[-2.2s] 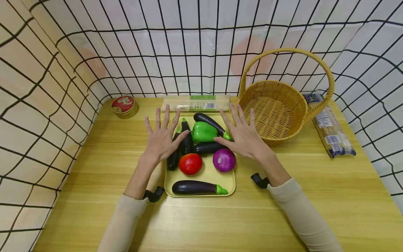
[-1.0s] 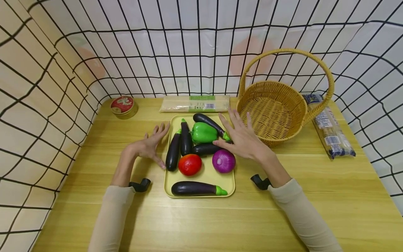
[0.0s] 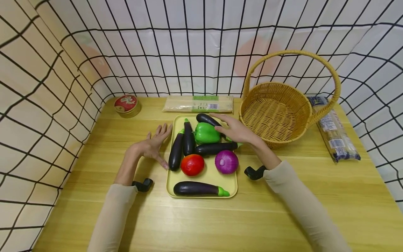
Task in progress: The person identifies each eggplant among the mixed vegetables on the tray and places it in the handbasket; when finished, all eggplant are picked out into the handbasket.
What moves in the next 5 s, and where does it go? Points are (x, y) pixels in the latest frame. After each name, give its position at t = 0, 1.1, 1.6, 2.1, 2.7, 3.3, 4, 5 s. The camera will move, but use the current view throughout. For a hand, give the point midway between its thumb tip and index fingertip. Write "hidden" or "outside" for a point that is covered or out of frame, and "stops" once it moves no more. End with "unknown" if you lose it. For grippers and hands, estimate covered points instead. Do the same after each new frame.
dark purple eggplant: (212, 122) (213, 123) (213, 123) (213, 117) (245, 101) (271, 106) (276, 105) (278, 104)
right hand: (216, 121) (214, 120) (214, 120) (215, 111) (245, 96) (269, 100) (275, 99) (277, 97)

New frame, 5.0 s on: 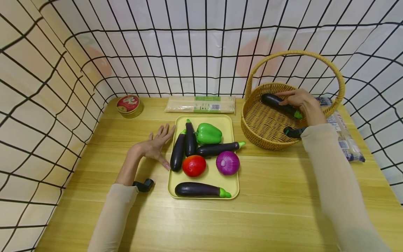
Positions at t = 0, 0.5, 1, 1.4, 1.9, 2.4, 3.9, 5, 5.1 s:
dark purple eggplant: (280, 105) (279, 108) (278, 113) stops
dark purple eggplant: (219, 148) (219, 148) (219, 148) (219, 148) (219, 148) (219, 148) (217, 149) (223, 136) (225, 134)
right hand: (280, 98) (280, 97) (268, 90) (242, 108) (218, 142) (216, 147) (214, 149) (220, 135) (223, 131)

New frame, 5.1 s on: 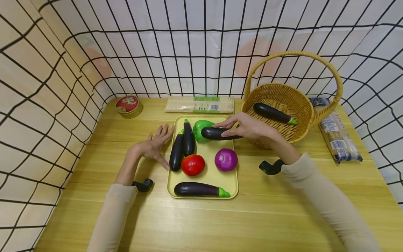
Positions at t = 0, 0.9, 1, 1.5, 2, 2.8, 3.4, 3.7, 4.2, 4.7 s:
dark purple eggplant: (224, 134) (274, 106) (273, 109) (271, 114) stops
right hand: (221, 131) (267, 101) (266, 103) (264, 109) (265, 107) (267, 108) (267, 106) (266, 107) (266, 107) (256, 99)

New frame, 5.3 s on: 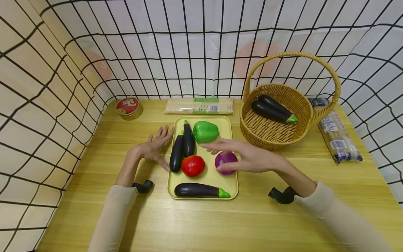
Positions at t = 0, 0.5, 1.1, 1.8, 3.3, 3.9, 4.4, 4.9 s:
dark purple eggplant: (201, 190) (201, 190) (200, 190) (201, 189) (268, 103) (268, 112) (267, 116) (264, 119)
right hand: (213, 157) (199, 186) (195, 188) (197, 188) (264, 99) (264, 108) (262, 111) (261, 113)

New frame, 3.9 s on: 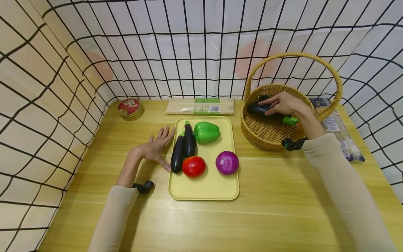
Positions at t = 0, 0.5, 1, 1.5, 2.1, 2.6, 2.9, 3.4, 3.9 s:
dark purple eggplant: (269, 113) (268, 117) (265, 120) stops
right hand: (265, 108) (263, 112) (262, 113) (258, 108) (213, 123) (193, 143) (193, 145) stops

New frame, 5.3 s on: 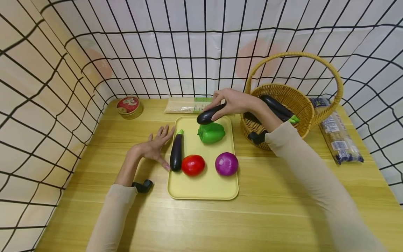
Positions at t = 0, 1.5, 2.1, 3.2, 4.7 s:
dark purple eggplant: (215, 112) (267, 121) (266, 130) stops
right hand: (211, 117) (258, 117) (256, 119) (178, 151) (179, 145)

